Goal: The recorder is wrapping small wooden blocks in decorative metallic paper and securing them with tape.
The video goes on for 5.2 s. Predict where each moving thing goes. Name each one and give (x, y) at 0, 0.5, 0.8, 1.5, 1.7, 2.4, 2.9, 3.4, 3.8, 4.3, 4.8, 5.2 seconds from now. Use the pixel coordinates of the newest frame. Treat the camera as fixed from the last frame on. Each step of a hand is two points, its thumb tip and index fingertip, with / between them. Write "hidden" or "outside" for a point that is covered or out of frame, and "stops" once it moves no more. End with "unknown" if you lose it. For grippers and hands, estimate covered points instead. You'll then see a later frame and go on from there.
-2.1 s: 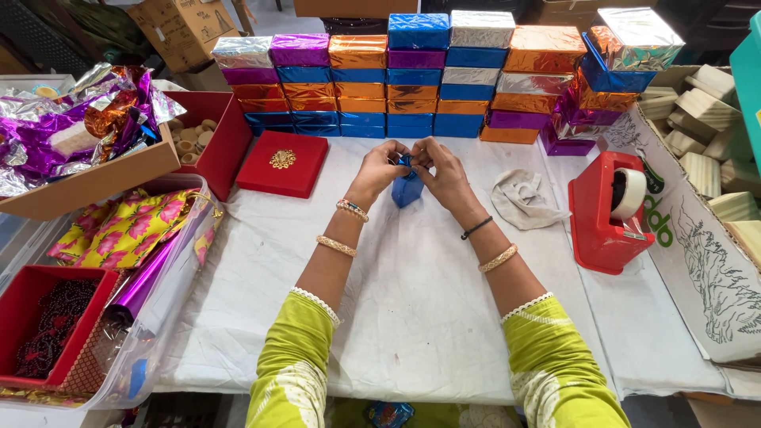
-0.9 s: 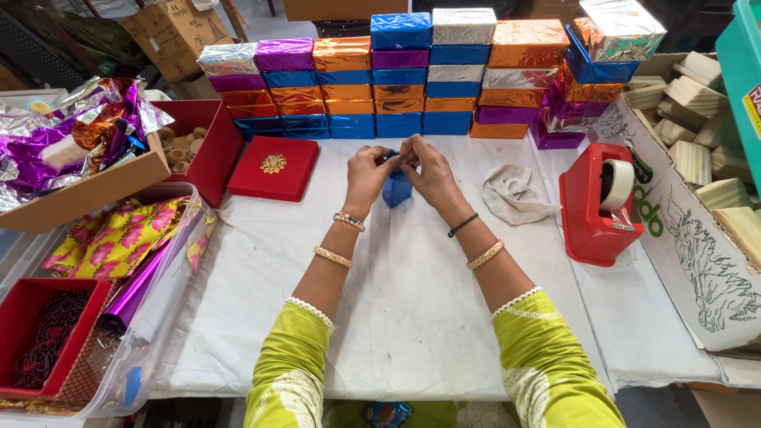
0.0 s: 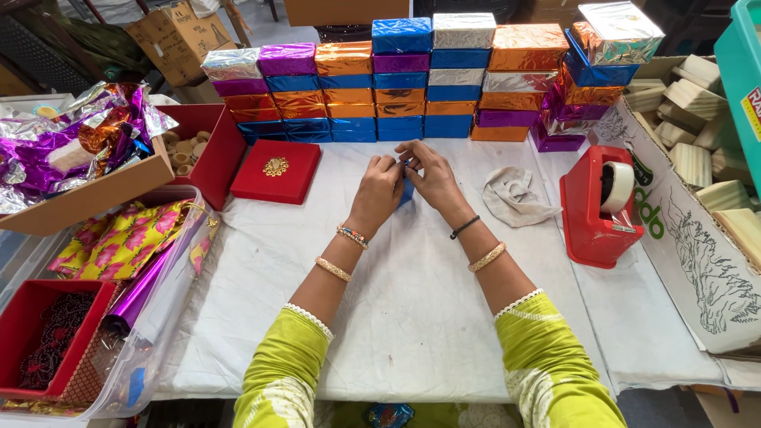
left hand: (399, 176)/(402, 169) (402, 186)/(406, 169) (388, 179)/(389, 161) (401, 183)/(402, 167) (401, 183)/(401, 167) (401, 182)/(400, 167) (401, 181)/(399, 165) (402, 182)/(400, 163) (401, 181)/(402, 164) stops
right hand: (405, 172)/(400, 149) (411, 174)/(402, 155) (413, 175)/(398, 157) (415, 162)/(407, 153) (413, 164)/(407, 154) (413, 165)/(406, 155) (408, 167)/(404, 156) (412, 179)/(404, 164) (414, 180)/(403, 173) (411, 180)/(405, 171) (538, 147)/(547, 150) (671, 204)/(684, 208)

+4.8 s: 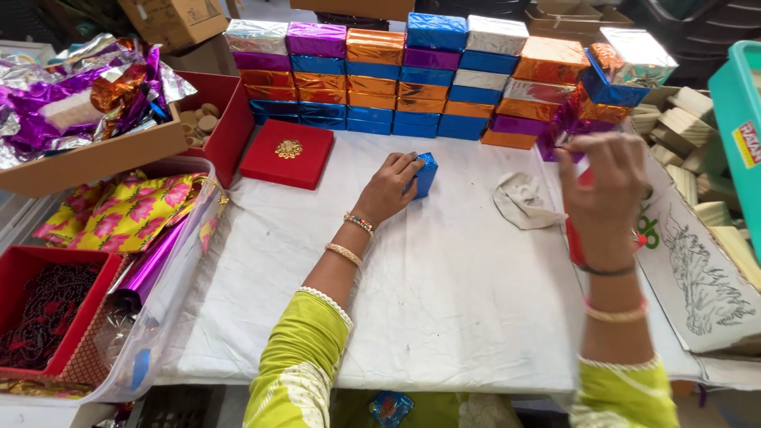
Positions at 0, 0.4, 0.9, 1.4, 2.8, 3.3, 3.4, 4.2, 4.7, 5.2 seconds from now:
left hand: (417, 181)/(423, 161) (416, 181)/(424, 162) (418, 181)/(426, 162) (417, 181)/(425, 162) (420, 180)/(427, 161) (421, 183)/(427, 163) (421, 183)/(426, 164) (421, 180)/(422, 158) (420, 181)/(421, 154) (424, 183)/(416, 146)
right hand: (564, 154)/(573, 157) (660, 218)/(669, 222) (639, 221)/(642, 226) (655, 221)/(653, 222) (609, 256)/(612, 256) (464, 168)/(470, 169) (444, 159)/(450, 159) (427, 160)/(433, 158) (431, 158)/(438, 148) (446, 147)/(438, 154)

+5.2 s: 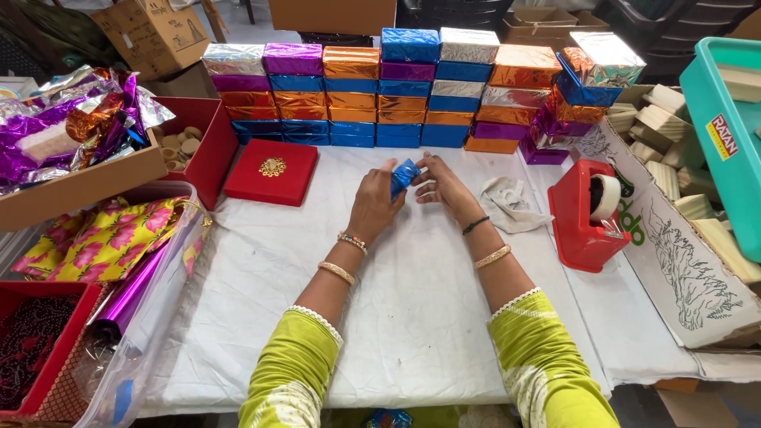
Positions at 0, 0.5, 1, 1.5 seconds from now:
left hand: (404, 193)/(394, 159) (392, 216)/(387, 177) (394, 212)/(389, 175) (395, 209)/(387, 175)
right hand: (424, 158)/(418, 165) (421, 181)/(415, 175) (417, 177)/(411, 177) (410, 204)/(410, 169)

